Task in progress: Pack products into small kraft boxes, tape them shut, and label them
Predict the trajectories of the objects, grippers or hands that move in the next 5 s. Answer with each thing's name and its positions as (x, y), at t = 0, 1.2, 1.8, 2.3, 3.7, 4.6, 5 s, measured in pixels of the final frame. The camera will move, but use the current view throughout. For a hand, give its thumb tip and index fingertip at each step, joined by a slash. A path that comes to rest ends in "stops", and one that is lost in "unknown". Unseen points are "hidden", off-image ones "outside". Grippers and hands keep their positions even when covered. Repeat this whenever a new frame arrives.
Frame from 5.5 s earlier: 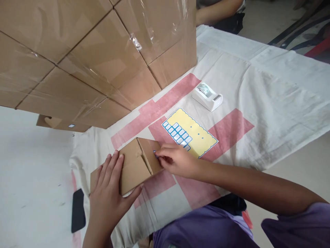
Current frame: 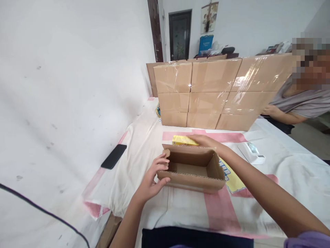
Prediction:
yellow product carton: (185, 141) hidden (188, 161) hidden hidden hidden hidden
left hand: (168, 178)/(168, 171) (166, 179)/(164, 173) (167, 168)/(154, 151) (191, 186)/(189, 166) (197, 181)/(200, 162) (198, 181)/(199, 162) (197, 181)/(197, 163)

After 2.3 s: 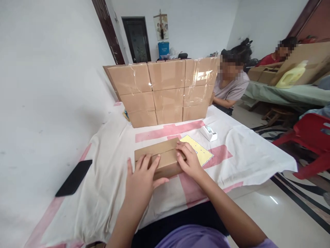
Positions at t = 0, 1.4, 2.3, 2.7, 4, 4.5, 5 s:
left hand: (165, 174)/(161, 156) (170, 167)/(169, 150) (170, 167)/(168, 150) (169, 167)/(167, 151) stops

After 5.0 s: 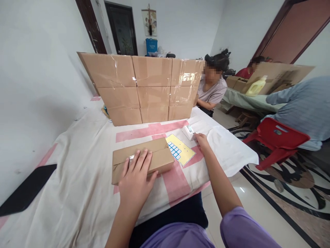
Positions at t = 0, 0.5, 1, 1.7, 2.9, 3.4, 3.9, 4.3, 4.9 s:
strip of clear tape: hidden hidden hidden hidden (179, 146) (161, 147) (151, 147) (149, 148) hidden
left hand: (151, 168)/(150, 152) (151, 166)/(149, 150) (151, 166)/(149, 150) (152, 166)/(149, 150) (153, 165)/(151, 150) (155, 163)/(151, 151) (151, 167)/(150, 156) (154, 165)/(151, 156) (156, 162)/(153, 151)

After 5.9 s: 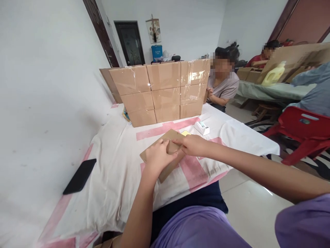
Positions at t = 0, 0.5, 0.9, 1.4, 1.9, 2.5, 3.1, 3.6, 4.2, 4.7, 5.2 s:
small kraft box: (163, 153) (159, 152) (156, 148) (156, 148) (156, 148) (157, 149) stops
left hand: (177, 151)/(170, 144) (161, 154)/(163, 144) (180, 169)/(184, 171) (194, 170)/(197, 168) (170, 160)/(171, 155) (156, 138)/(154, 141) (160, 140)/(157, 143) stops
right hand: (182, 148)/(170, 141) (203, 139)/(200, 137) (195, 147)/(198, 140) (197, 147)/(197, 140) (195, 144)/(196, 138) (170, 137)/(164, 136) (173, 140)/(166, 139) (170, 136)/(167, 137) (171, 137)/(168, 139) (167, 153)/(163, 145) (167, 151)/(162, 145)

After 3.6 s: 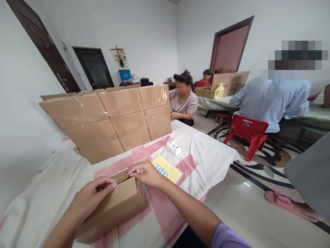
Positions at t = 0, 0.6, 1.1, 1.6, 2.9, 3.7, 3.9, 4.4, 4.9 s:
small kraft box: (111, 206) (112, 205) (115, 203) (112, 202) (108, 194) (111, 191) stops
left hand: (118, 183)/(114, 186) (118, 182)/(114, 188) (120, 183)/(112, 187) (117, 184)/(112, 189) (122, 200)/(120, 185) (120, 203)/(120, 183) (121, 200)/(119, 184) (124, 198)/(120, 184) (124, 196)/(120, 184)
right hand: (130, 175)/(126, 177) (131, 177)/(127, 181) (126, 203)/(122, 191) (126, 200)/(120, 191) (136, 195)/(134, 180) (140, 177)/(139, 177) (137, 174)/(141, 177) (136, 174)/(142, 174) (135, 173)/(142, 173)

